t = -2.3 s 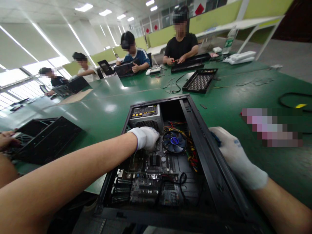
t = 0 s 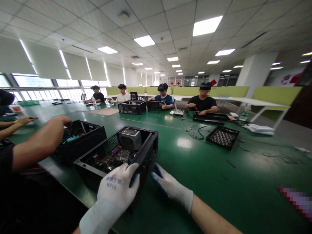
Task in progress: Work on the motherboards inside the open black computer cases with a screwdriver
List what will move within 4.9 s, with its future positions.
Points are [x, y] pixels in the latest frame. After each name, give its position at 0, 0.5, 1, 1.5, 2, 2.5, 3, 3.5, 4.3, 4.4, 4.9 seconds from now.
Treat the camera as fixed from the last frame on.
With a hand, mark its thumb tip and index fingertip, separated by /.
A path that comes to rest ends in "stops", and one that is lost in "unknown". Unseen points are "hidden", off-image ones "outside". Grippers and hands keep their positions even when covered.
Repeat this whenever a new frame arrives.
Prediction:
black computer case with blue-logo fan: [119, 158] [116, 147] [117, 138] [85, 142] stops
black computer case with dark motherboard: [155, 105] [155, 105] [155, 105] [155, 105] [155, 105] [167, 134] [166, 137] [174, 166] [180, 210] [180, 210] [175, 207]
left hand: [136, 173]/[137, 165] [127, 151]/[125, 147] [128, 141]/[125, 137] [179, 178]/[177, 172] [181, 178]/[179, 172] [181, 146]/[178, 138] [180, 140]/[173, 140] [178, 189]/[175, 182] [195, 222]/[187, 196] [193, 205]/[180, 183] [187, 196]/[172, 180]
right hand: [153, 172]/[154, 161] [198, 188]/[193, 177] [214, 197]/[207, 186] [215, 200]/[208, 189] [211, 205]/[205, 191] [212, 202]/[206, 190] [214, 202]/[207, 189] [247, 190]/[237, 177] [216, 170]/[208, 169] [216, 171]/[207, 169] [219, 173]/[210, 171]

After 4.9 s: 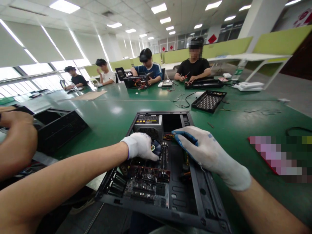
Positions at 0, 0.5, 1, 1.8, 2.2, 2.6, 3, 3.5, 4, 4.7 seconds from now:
round CPU cooler fan with blue blades: [154, 148] [173, 138] [172, 137] [170, 135] stops
left hand: [159, 159]/[148, 149] [180, 150]/[168, 138] [171, 145]/[167, 139] [149, 156]/[157, 145] [151, 153]/[154, 149] [149, 154]/[153, 149] [150, 154]/[153, 149] [150, 154]/[153, 149] [150, 154]/[153, 149] [151, 151]/[153, 145]

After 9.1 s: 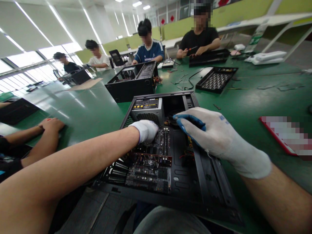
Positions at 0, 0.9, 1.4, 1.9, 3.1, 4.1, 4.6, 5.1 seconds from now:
black computer case with dark motherboard: [163, 150] [164, 148] [158, 139] [96, 127] [53, 122] stops
black computer case with blue motherboard: [132, 83] [132, 83] [132, 83] [132, 83] [128, 93] [152, 142] [160, 147] [166, 151]
left hand: [151, 141]/[153, 136] [163, 139]/[160, 132] [133, 159]/[135, 160] [145, 154]/[145, 155] [145, 133]/[145, 135] [117, 178]/[115, 180] unknown
right hand: [179, 121]/[174, 120] [189, 119]/[187, 105] [179, 132]/[187, 116] [91, 110]/[100, 103] [137, 95]/[138, 90] unknown

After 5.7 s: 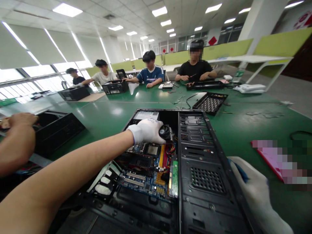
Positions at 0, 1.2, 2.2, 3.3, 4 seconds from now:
left hand: [165, 143]/[159, 132] [161, 145]/[156, 141] [160, 140]/[157, 136] [162, 142]/[161, 139] [164, 143]/[161, 141]
right hand: [227, 161]/[222, 164] [223, 172]/[215, 166] [223, 171]/[212, 165] [220, 170]/[210, 162] [220, 170]/[211, 163]

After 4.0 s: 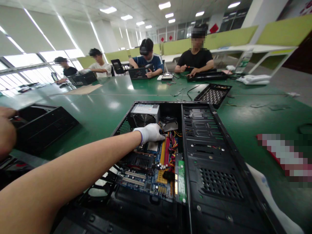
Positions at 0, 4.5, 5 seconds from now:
left hand: [165, 138]/[162, 136] [153, 152]/[156, 143] [156, 151]/[160, 139]

